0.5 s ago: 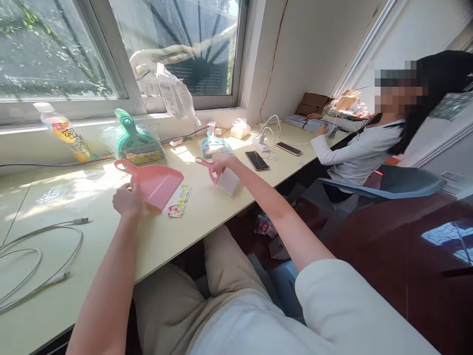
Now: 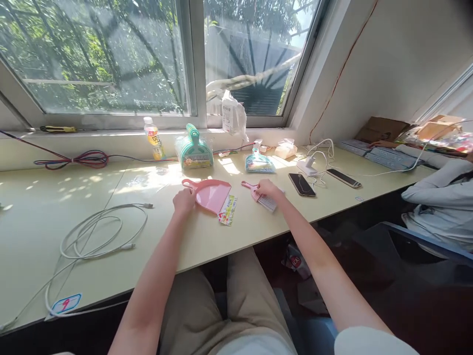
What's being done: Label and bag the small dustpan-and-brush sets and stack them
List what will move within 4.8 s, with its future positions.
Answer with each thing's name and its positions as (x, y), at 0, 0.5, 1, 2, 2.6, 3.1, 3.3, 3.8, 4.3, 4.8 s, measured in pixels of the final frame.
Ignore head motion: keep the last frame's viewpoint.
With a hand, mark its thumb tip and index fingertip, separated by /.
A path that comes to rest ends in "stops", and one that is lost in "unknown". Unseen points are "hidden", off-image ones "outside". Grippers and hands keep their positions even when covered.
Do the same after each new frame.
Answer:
pink dustpan: (211, 195) (227, 191) (226, 196) (225, 193) (226, 192) (226, 190) (226, 189) stops
pink hand brush: (261, 196) (241, 181) (225, 193) (222, 188) (224, 187) (224, 184) (224, 185) (225, 184) (223, 184) (222, 180)
left hand: (193, 190)/(195, 199) (201, 187)/(199, 190) (206, 194)/(210, 186) (203, 196)/(210, 186) (212, 195)/(217, 191) (210, 195)/(218, 193) (210, 195)/(217, 193) (209, 193)/(218, 191) (209, 187)/(213, 187) (201, 184)/(212, 181)
right hand: (257, 192)/(259, 192) (242, 181)/(241, 178) (221, 190)/(217, 190) (220, 191)/(218, 191) (222, 190)/(217, 188) (224, 188)/(218, 187) (223, 189)/(218, 187) (223, 189)/(218, 186) (221, 186)/(216, 182) (217, 184)/(214, 181)

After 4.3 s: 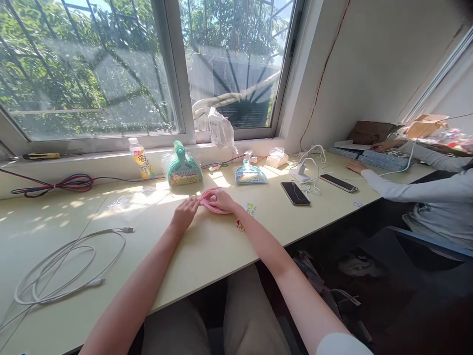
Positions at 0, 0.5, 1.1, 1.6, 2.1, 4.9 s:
pink dustpan: (213, 204) (212, 202) (212, 204) (213, 205) (210, 202) (192, 202)
pink hand brush: (211, 199) (209, 196) (209, 199) (210, 199) (207, 198) (190, 199)
colorful label card: (248, 214) (248, 214) (248, 214) (248, 214) (248, 214) (196, 215)
left hand: (195, 204)/(201, 204) (185, 202)/(198, 198) (185, 203)/(196, 201) (183, 209)/(195, 208) (186, 204)/(195, 197) (189, 204)/(188, 193)

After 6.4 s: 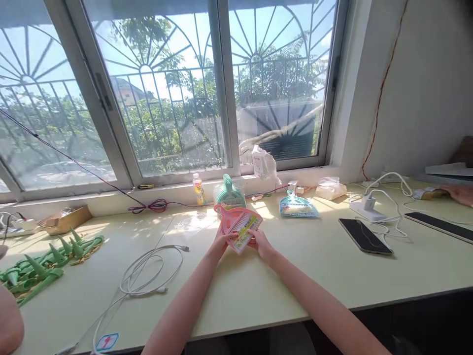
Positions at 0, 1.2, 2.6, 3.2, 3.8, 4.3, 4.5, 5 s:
pink dustpan: (239, 226) (243, 226) (246, 222) (249, 219) (249, 221) (245, 230) (246, 228) (245, 222)
pink hand brush: (236, 223) (239, 223) (243, 220) (245, 217) (246, 219) (241, 229) (242, 227) (241, 220)
colorful label card: (246, 232) (249, 230) (253, 225) (256, 223) (255, 225) (252, 232) (253, 229) (251, 225)
clear plastic bag: (188, 223) (188, 223) (188, 223) (188, 223) (200, 228) (209, 220) (213, 214) (227, 206)
left hand: (239, 233)/(234, 216) (245, 235)/(240, 221) (230, 223)/(219, 216) (204, 229)/(204, 216) (218, 233)/(218, 235) (210, 233)/(216, 217) (211, 228)/(217, 211) (228, 228)/(232, 215)
right hand: (247, 229)/(244, 226) (249, 232)/(248, 227) (252, 229)/(252, 224) (254, 227)/(256, 222) (254, 227)/(254, 222) (252, 234)/(252, 228) (252, 233)/(253, 227) (250, 229)/(250, 222)

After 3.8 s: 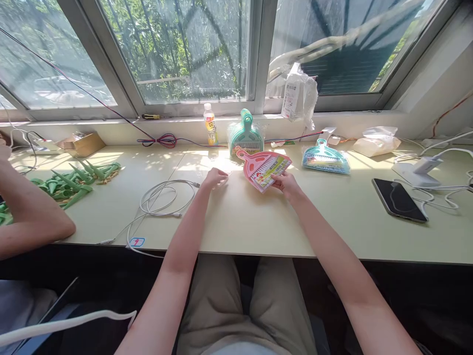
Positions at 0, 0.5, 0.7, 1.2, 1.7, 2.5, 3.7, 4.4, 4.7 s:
pink dustpan: (265, 169) (258, 177) (260, 175) (260, 169) (261, 161) (261, 163) (264, 162) (271, 156) (267, 158)
pink hand brush: (262, 166) (254, 175) (255, 173) (256, 165) (258, 158) (259, 159) (262, 157) (269, 152) (265, 154)
clear plastic bag: (211, 168) (221, 160) (227, 153) (248, 143) (242, 140) (257, 149) (265, 151) (274, 149) (271, 153)
left hand: (228, 176)/(228, 178) (220, 175)/(227, 160) (222, 170)/(230, 153) (240, 172)/(247, 159) (225, 153)/(222, 147) (254, 169)/(260, 170) unknown
right hand: (269, 176)/(270, 170) (265, 182)/(266, 176) (266, 180)/(267, 175) (265, 176)/(266, 170) (269, 170)/(270, 165) (265, 171)/(270, 167) (282, 163)/(272, 165) (276, 165)/(277, 165) (272, 168)/(274, 166)

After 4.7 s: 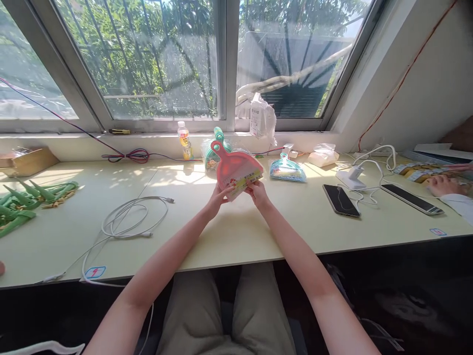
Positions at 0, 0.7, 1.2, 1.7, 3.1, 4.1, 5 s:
pink dustpan: (237, 172) (233, 173) (213, 173) (226, 177) (230, 180) hidden (287, 172)
pink hand brush: (235, 168) (231, 169) (212, 170) (224, 174) (229, 176) hidden (288, 169)
colorful label card: (242, 182) (239, 183) (216, 180) (228, 185) (231, 187) hidden (287, 179)
clear plastic bag: (234, 168) (231, 170) (214, 173) (227, 177) (230, 180) hidden (287, 170)
left hand: (233, 185)/(230, 175) (231, 185)/(229, 177) (208, 181)/(208, 174) (219, 185)/(222, 184) (221, 189)/(221, 181) (221, 186)/(222, 188) (223, 190)/(224, 193)

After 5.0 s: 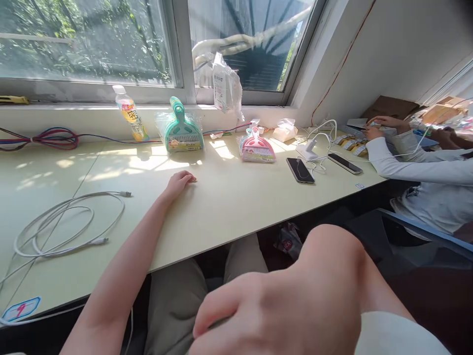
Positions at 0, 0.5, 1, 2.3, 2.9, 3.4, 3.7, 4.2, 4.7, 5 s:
green dustpan-and-brush set: (183, 133) (183, 133) (183, 133) (183, 133) (191, 159) (193, 167) (191, 159) (199, 161) (197, 168) (206, 161)
clear plastic bag: (182, 131) (182, 131) (182, 131) (182, 131) (190, 157) (193, 164) (189, 157) (194, 160) (143, 157) (148, 165)
left hand: (193, 176)/(194, 180) (191, 179)/(194, 182) (190, 172)/(197, 178) (148, 168)/(155, 158) (171, 163)/(168, 161) (184, 167)/(185, 168) (183, 165)/(185, 165) (184, 166)/(191, 165) (129, 167)/(143, 161) (141, 163)/(148, 165)

